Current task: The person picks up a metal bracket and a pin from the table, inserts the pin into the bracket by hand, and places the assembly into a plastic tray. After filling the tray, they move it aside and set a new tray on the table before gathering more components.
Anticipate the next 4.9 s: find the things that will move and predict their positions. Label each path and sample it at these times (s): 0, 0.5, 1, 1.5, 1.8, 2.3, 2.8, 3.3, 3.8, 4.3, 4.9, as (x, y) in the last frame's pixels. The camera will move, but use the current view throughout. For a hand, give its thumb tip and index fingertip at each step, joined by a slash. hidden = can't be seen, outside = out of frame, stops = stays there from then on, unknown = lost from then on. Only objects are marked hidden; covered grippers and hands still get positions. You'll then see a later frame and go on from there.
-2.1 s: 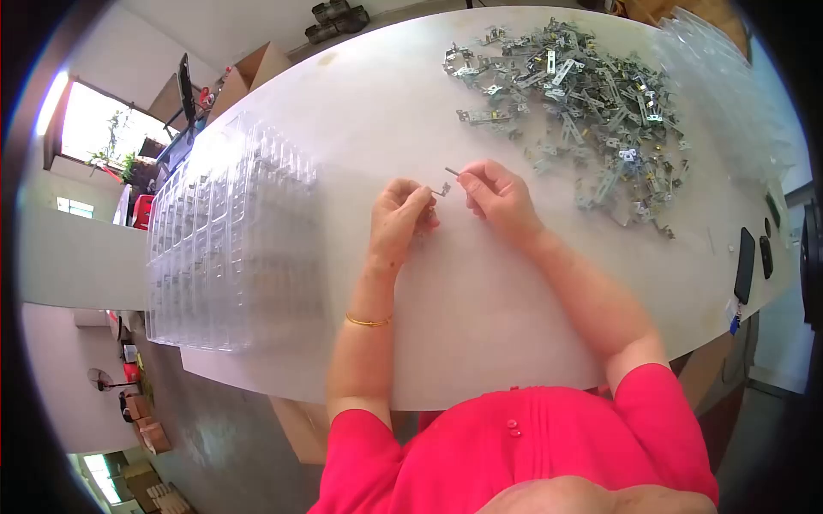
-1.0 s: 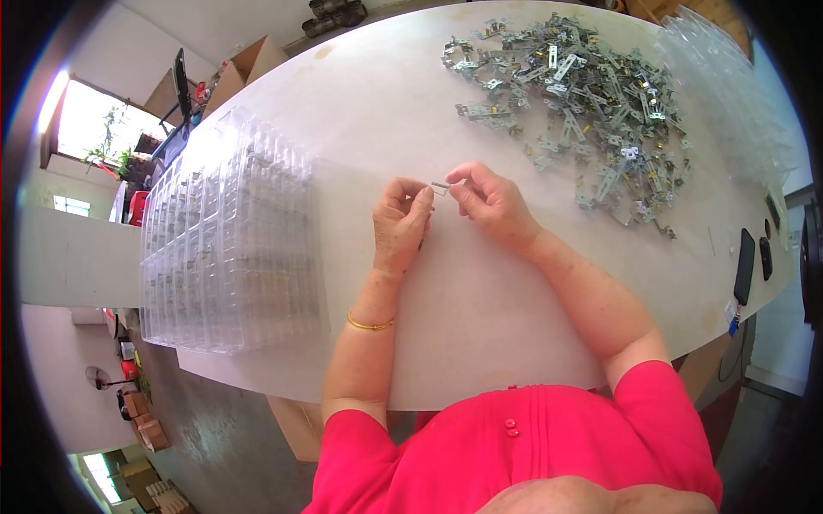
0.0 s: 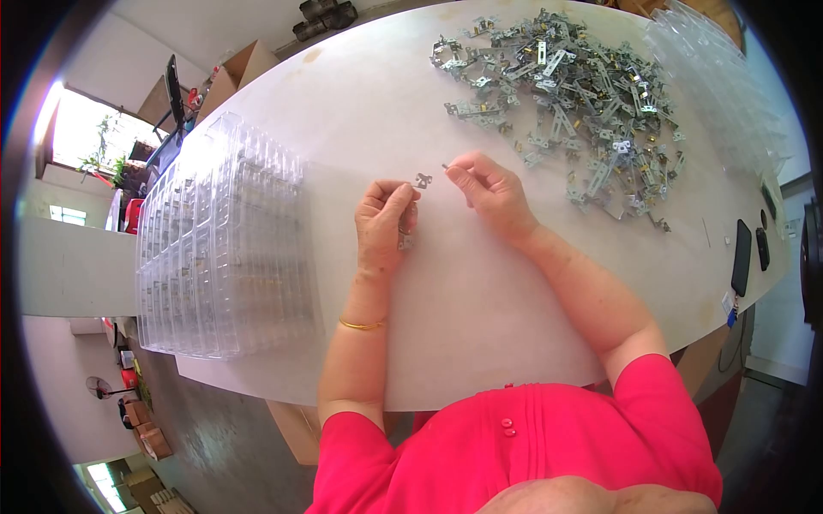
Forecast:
thin metal pin: (446, 167) (437, 181) (434, 186) (459, 161) (442, 187) (460, 154) (435, 178) (436, 183) (435, 186) (439, 175) (437, 182)
slotted metal bracket: (413, 200) (414, 201) (432, 201) (451, 214) (427, 210) (428, 179) (410, 186) (417, 190) (426, 198) (409, 195) (431, 195)
left hand: (405, 187)/(407, 189) (409, 187)/(407, 189) (429, 196)/(426, 196) (447, 209)/(445, 212) (424, 193)/(427, 200) (412, 187)/(421, 166) (406, 186)/(418, 197) (417, 189)/(424, 201) (437, 198)/(433, 207) (403, 184)/(417, 199) (429, 198)/(430, 210)
right hand: (452, 175)/(451, 175) (446, 187)/(447, 183) (452, 190)/(439, 194) (462, 168)/(456, 176) (451, 190)/(446, 194) (468, 158)/(461, 165) (445, 183)/(443, 187) stops

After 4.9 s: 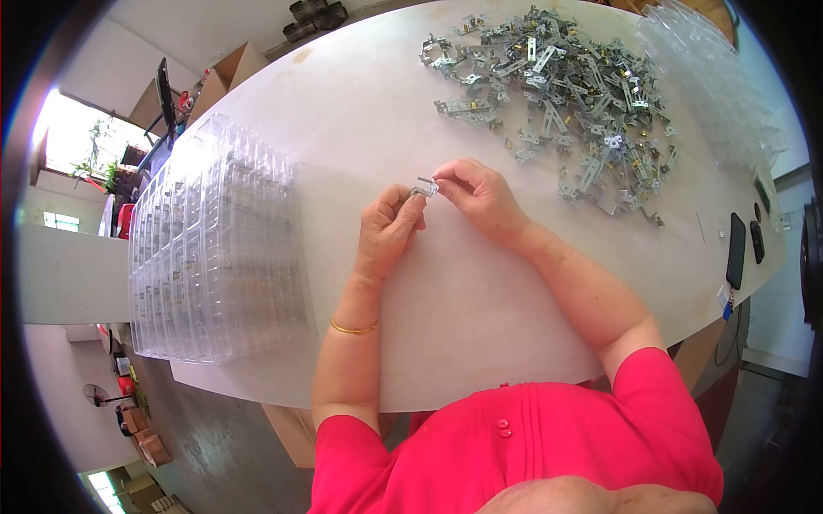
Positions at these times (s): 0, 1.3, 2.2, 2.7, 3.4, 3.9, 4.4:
thin metal pin: (427, 180) (437, 165) (423, 190) (427, 185) (434, 167) (435, 164) (443, 158)
slotted metal bracket: (422, 193) (419, 193) (416, 173) (415, 172) (409, 185) (407, 185) (390, 192)
left hand: (419, 196)/(421, 208) (421, 202)/(420, 196) (424, 196)/(410, 181) (417, 194)/(409, 184) (410, 192)/(405, 193) (405, 197)/(398, 192) (392, 208)/(383, 203)
right hand: (440, 184)/(437, 180) (445, 170)/(439, 173) (440, 192)/(440, 188) (442, 189)/(442, 187) (448, 177)/(448, 178) (448, 171)/(448, 173) (451, 165)/(449, 169)

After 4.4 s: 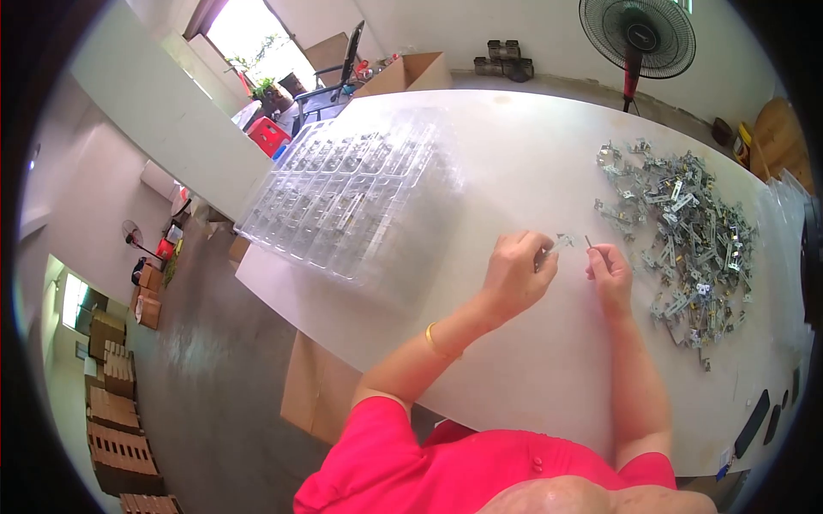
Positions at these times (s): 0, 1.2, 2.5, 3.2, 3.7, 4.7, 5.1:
thin metal pin: (589, 243) (589, 243) hidden (568, 267) (569, 266) (578, 257) (593, 245)
slotted metal bracket: (556, 245) (392, 134) hidden hidden hidden hidden hidden
slotted metal bracket: (615, 216) (615, 216) (615, 216) (615, 218) (615, 218) (557, 228) (560, 252)
left hand: (551, 256)/(547, 250) (387, 138)/(383, 140) (616, 236)/(614, 233) (606, 213)/(614, 211) (604, 214)/(611, 212) (559, 224)/(555, 231) (560, 250)/(548, 247)
right hand: (592, 251)/(589, 253) (593, 251)/(590, 254) (577, 271)/(577, 270) (573, 272)/(575, 272) (574, 272)/(576, 272) (584, 267)/(580, 267) (598, 252)/(593, 255)

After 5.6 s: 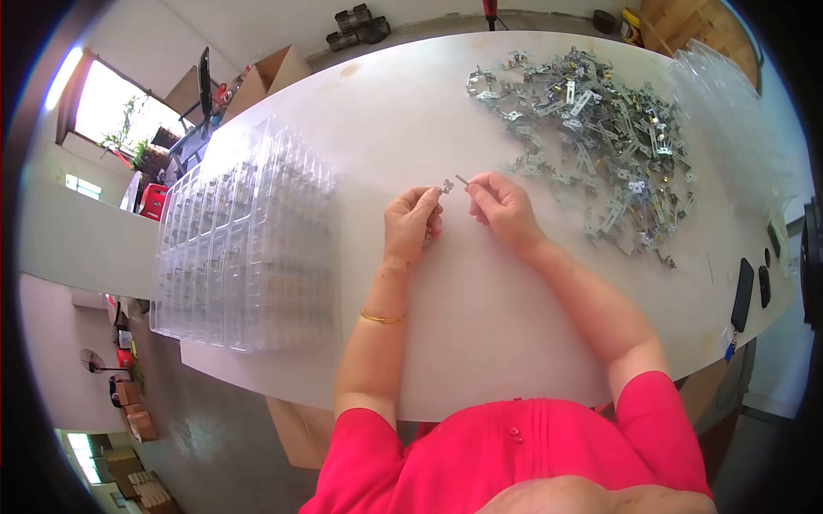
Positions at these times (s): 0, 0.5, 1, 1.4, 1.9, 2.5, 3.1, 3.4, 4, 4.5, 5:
thin metal pin: (463, 181) (453, 188) (455, 188) (450, 189) (452, 196) (466, 179) (453, 186) (455, 188) (453, 194) (472, 175) (458, 188)
slotted metal bracket: (437, 206) (436, 199) (437, 198) (443, 200) (444, 207) (434, 201) (435, 203) (436, 203) (455, 207) (461, 209) (437, 210)
left hand: (434, 190)/(439, 195) (432, 187)/(436, 193) (432, 189)/(436, 194) (441, 196)/(442, 196) (448, 202)/(447, 200) (428, 193)/(438, 194) unknown

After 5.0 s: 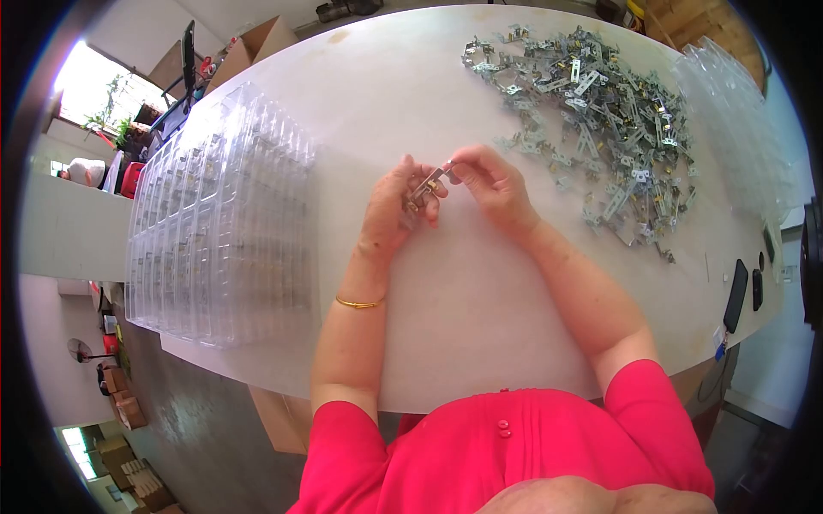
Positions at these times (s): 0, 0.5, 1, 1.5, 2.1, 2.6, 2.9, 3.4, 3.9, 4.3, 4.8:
thin metal pin: (450, 163) (471, 141) (444, 158) (443, 164) (439, 168) (446, 159) (442, 163) (438, 164) (450, 158) (450, 158) (468, 141)
slotted metal bracket: (426, 186) (432, 160) (412, 168) (424, 171) (428, 180) (417, 173) (422, 172) (448, 181) (443, 193) (435, 180) (445, 156)
left hand: (405, 158)/(434, 171) (404, 161)/(423, 145) (398, 160)/(415, 171) (417, 164)/(426, 176) (439, 179)/(433, 186) (408, 163)/(421, 175) (412, 164)/(423, 177) (440, 182)/(435, 189) (453, 191)/(443, 192) (442, 180)/(433, 175) (434, 177)/(433, 179)
right hand: (457, 169)/(455, 165) (475, 148)/(469, 147) (451, 168)/(449, 166) (449, 172)/(449, 170) (449, 175)/(450, 171) (454, 169)/(456, 169) (451, 173)/(454, 172) (458, 174)/(448, 168) (456, 166)/(452, 163) (457, 163)/(453, 164) (471, 148)/(467, 148)

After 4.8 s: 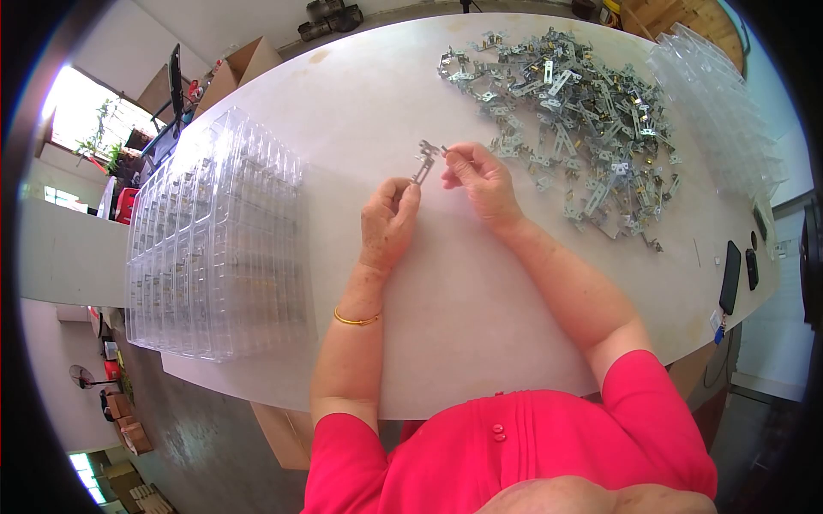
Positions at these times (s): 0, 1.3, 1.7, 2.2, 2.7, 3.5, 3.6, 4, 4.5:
thin metal pin: (445, 150) (427, 170) (429, 167) (428, 167) (435, 162) (437, 164) (436, 164) (434, 165) (411, 213)
slotted metal bracket: (424, 167) (409, 178) (399, 179) (397, 177) (355, 200) (183, 277) (193, 279) (203, 279) hidden
left hand: (415, 188)/(415, 189) (403, 185)/(399, 192) (402, 183)/(392, 192) (398, 186)/(390, 188) (350, 220)/(340, 217) (186, 291)/(190, 299) (189, 291)/(193, 300) (199, 290)/(198, 299) (358, 227)/(349, 227)
right hand: (449, 157)/(445, 157) (437, 176)/(437, 178) (438, 175)/(435, 177) (437, 175)/(436, 178) (444, 171)/(442, 175) (444, 172)/(442, 175) (443, 172)/(442, 176) (444, 173)/(443, 177) (427, 213)/(428, 208)

